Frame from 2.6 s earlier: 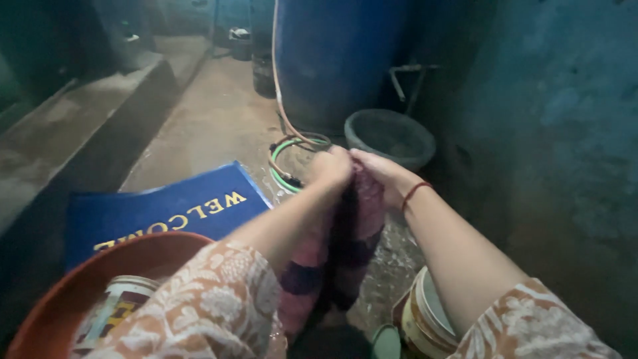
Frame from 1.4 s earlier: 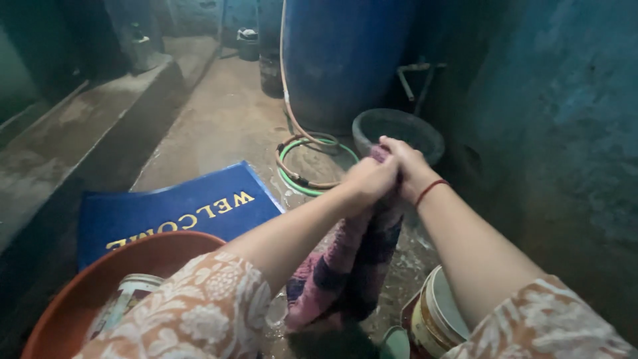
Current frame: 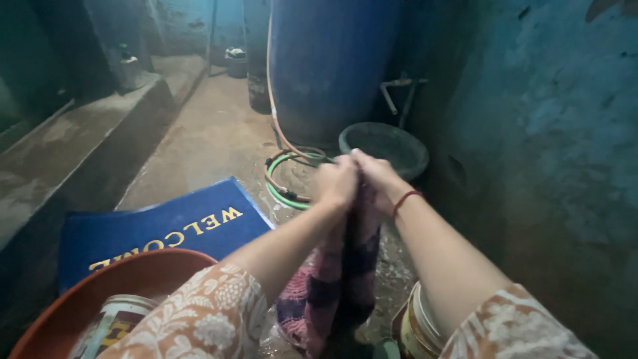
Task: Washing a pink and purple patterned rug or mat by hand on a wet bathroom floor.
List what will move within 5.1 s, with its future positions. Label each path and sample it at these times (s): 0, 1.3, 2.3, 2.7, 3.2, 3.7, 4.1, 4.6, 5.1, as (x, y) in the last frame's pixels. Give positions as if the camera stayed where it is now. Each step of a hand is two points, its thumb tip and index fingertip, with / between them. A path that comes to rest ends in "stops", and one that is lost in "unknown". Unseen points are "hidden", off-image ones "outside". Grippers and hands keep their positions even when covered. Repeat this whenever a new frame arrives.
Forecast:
pink and purple striped mat: (334, 261) (328, 255) (326, 261) (324, 259) (333, 238) (328, 235) (329, 246) (326, 257) (326, 255)
left hand: (342, 154)/(341, 175) (355, 163)/(347, 185) (344, 203)/(339, 196) (353, 189)/(335, 187) (349, 213)/(332, 180) (308, 164)/(304, 161) (352, 165)/(332, 168) (340, 149)/(340, 164) (326, 151)/(326, 170)
right hand: (357, 151)/(344, 162) (353, 190)/(340, 183) (348, 224)/(338, 204) (352, 193)/(354, 191) (359, 155)/(355, 153) (356, 171)/(356, 169) (364, 162)/(363, 155) (357, 145)/(350, 154) (342, 156)/(331, 163)

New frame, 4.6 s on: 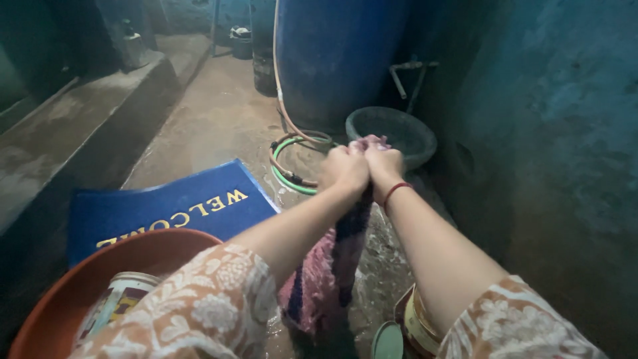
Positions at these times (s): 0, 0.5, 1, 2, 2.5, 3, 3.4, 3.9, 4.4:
pink and purple striped mat: (334, 249) (334, 247) (336, 237) (345, 251) (344, 255) (337, 249) (342, 234) (352, 245) (342, 255)
left hand: (352, 140)/(351, 155) (338, 142)/(336, 161) (332, 131)/(320, 151) (379, 149)/(363, 168) (387, 150)/(372, 166) (364, 148)/(352, 167) (345, 149)/(334, 160) (363, 146)/(361, 162) (381, 150)/(367, 167)
right hand: (369, 137)/(362, 146) (354, 147)/(342, 154) (344, 142)/(327, 155) (385, 141)/(372, 146) (407, 136)/(399, 154) (375, 135)/(362, 151) (353, 150)/(335, 168) (381, 135)/(367, 149) (392, 145)/(381, 154)

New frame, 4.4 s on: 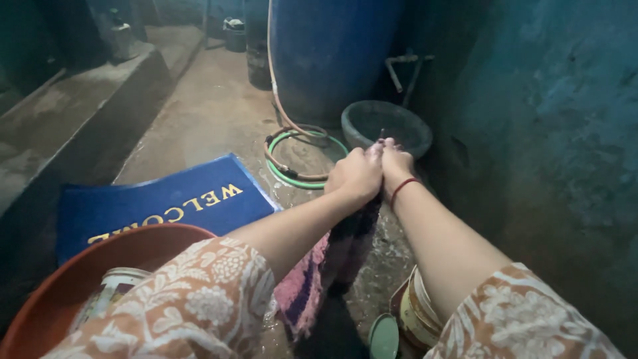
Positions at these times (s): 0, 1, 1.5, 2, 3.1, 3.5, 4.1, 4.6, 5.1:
pink and purple striped mat: (339, 249) (340, 232) (341, 236) (338, 238) (336, 235) (334, 240) (339, 235) (343, 228) (341, 233)
left hand: (378, 144)/(364, 160) (338, 138)/(336, 155) (331, 136)/(329, 153) (374, 174)/(361, 177) (329, 209)/(322, 192) (346, 169)/(339, 171) (353, 197)/(348, 176) (338, 153)/(334, 164) (337, 129)/(333, 149)
right hand: (389, 138)/(378, 148) (350, 137)/(334, 146) (342, 153)/(328, 166) (371, 147)/(371, 157) (363, 170)/(356, 168) (367, 199)/(369, 199) (375, 155)/(370, 156) (398, 152)/(392, 158) (347, 136)/(324, 158)

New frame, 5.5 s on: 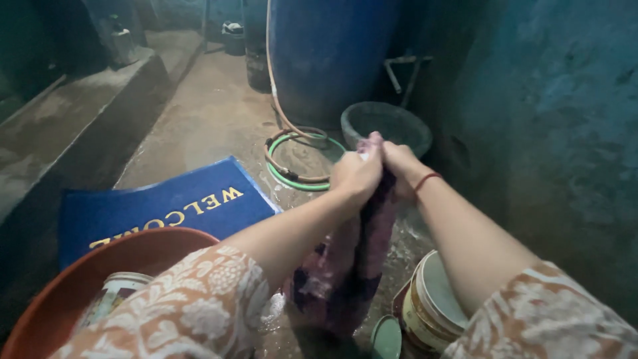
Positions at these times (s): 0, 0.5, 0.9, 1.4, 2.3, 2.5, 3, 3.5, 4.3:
pink and purple striped mat: (344, 249) (341, 254) (321, 236) (334, 239) (340, 258) (330, 244) (328, 245) (315, 243) (329, 228)
left hand: (370, 136)/(359, 165) (364, 154)/(356, 174) (313, 136)/(313, 155) (309, 137)/(311, 157) (356, 162)/(349, 181) (319, 145)/(314, 162) (353, 157)/(338, 170) (362, 173)/(333, 180) (318, 141)/(323, 150)
right hand: (372, 138)/(363, 155) (374, 134)/(369, 154) (333, 124)/(318, 144) (333, 152)/(321, 167) (364, 146)/(350, 158) (329, 156)/(315, 179) (353, 155)/(354, 177) (352, 199)/(348, 197) (359, 147)/(363, 166)

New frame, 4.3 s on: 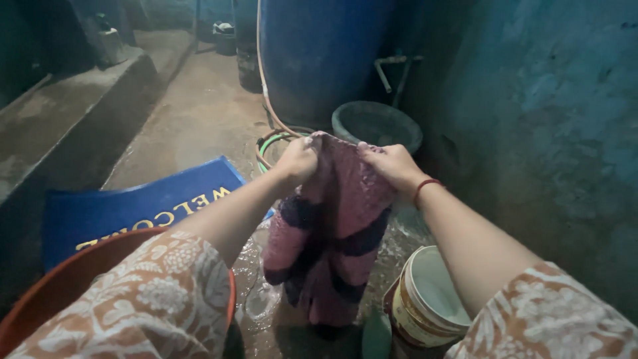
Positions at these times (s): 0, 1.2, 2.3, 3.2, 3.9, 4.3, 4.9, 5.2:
pink and purple striped mat: (331, 227) (334, 251) (331, 254) (324, 242) (316, 239) (334, 249) (338, 261) (327, 243)
left hand: (320, 142)/(325, 151) (347, 148)/(344, 166) (344, 158)/(339, 176) (317, 144)/(316, 161) (308, 144)/(307, 161) (358, 144)/(358, 166) (375, 164)/(366, 182) (318, 144)/(315, 162)
right hand: (361, 147)/(365, 166) (357, 135)/(356, 159) (358, 150)/(352, 161) (326, 150)/(310, 171) (317, 144)/(297, 158) (358, 143)/(344, 159) (373, 151)/(365, 162) (326, 147)/(316, 170)

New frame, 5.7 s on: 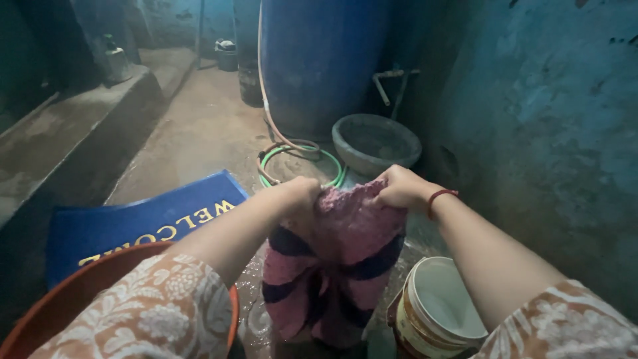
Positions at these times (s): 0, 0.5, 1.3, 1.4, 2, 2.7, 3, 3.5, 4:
pink and purple striped mat: (334, 259) (324, 257) (318, 294) (316, 291) (314, 277) (308, 243) (310, 277) (308, 239) (313, 248)
left hand: (311, 237)/(312, 210) (302, 194)/(305, 188) (316, 273)/(319, 250) (318, 277)/(320, 248) (319, 270)/(311, 255) (305, 223)/(295, 222) (309, 267)/(298, 255) (320, 218)/(315, 227) (319, 264)/(312, 260)
right hand: (368, 206)/(365, 196) (366, 192)/(364, 184) (330, 263)/(330, 251) (328, 268)/(327, 252) (317, 257)/(329, 251) (309, 218)/(323, 217) (319, 263)/(323, 255) (328, 225)/(331, 231) (326, 261)/(332, 261)

